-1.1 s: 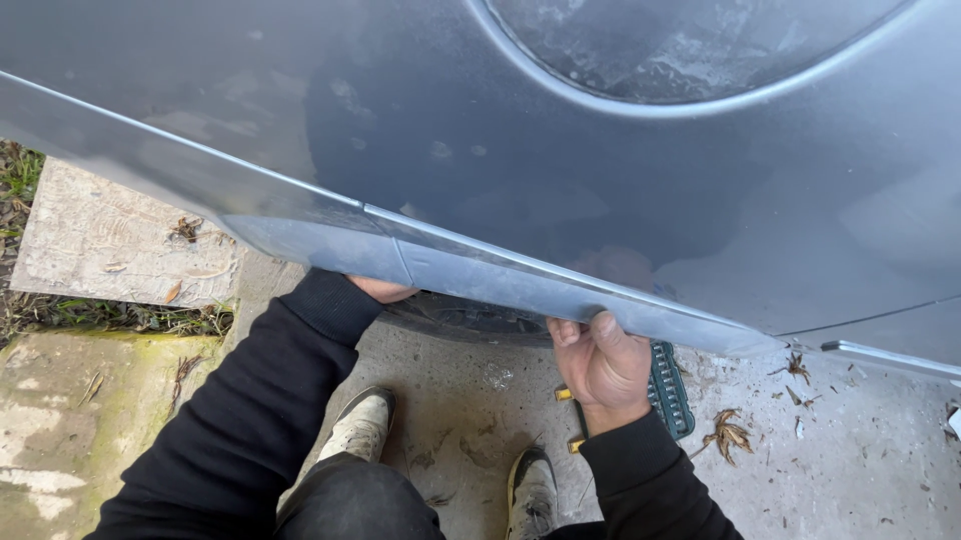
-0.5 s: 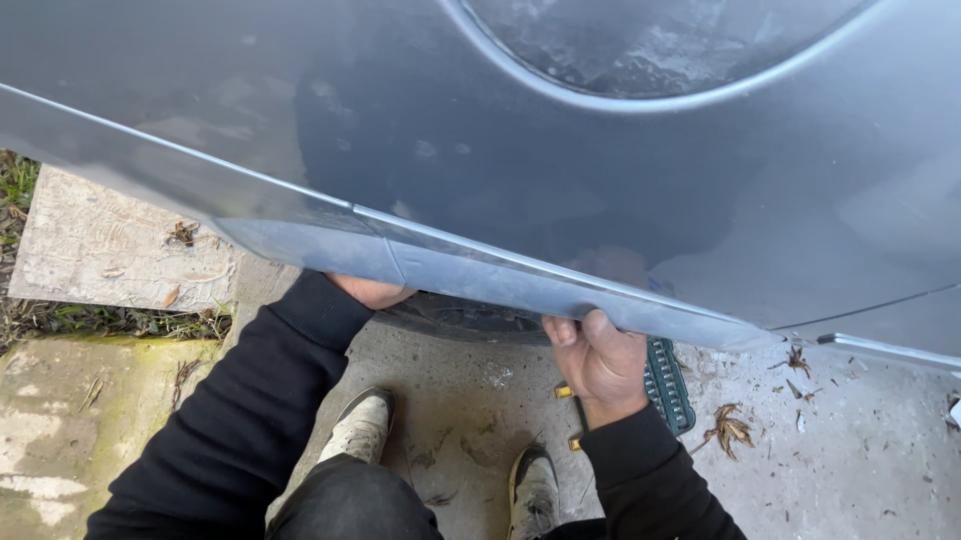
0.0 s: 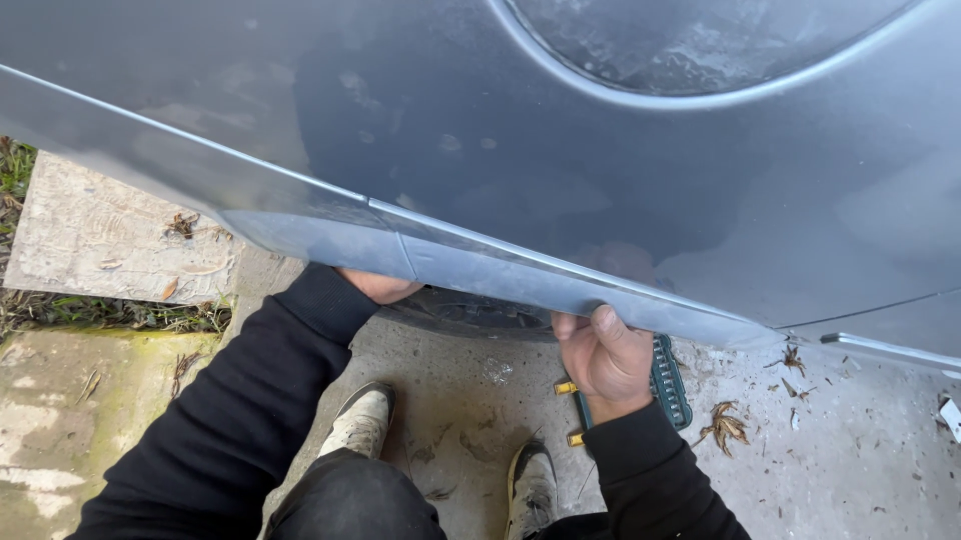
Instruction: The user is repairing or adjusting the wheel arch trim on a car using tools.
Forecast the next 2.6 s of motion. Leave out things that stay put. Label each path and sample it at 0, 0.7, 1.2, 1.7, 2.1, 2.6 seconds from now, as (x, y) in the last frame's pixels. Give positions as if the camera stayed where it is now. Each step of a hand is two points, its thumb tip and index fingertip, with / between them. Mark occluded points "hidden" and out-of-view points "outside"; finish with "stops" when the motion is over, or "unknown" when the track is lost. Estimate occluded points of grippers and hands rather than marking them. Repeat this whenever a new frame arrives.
red and green handled screwdriver: hidden hidden (473, 304) (446, 296) (442, 302) (470, 309)
left hand: (386, 212)/(392, 200) (450, 280)/(452, 265) (475, 322)/(466, 291) (454, 295)/(447, 282) (441, 281)/(447, 266) (468, 328)/(468, 307)

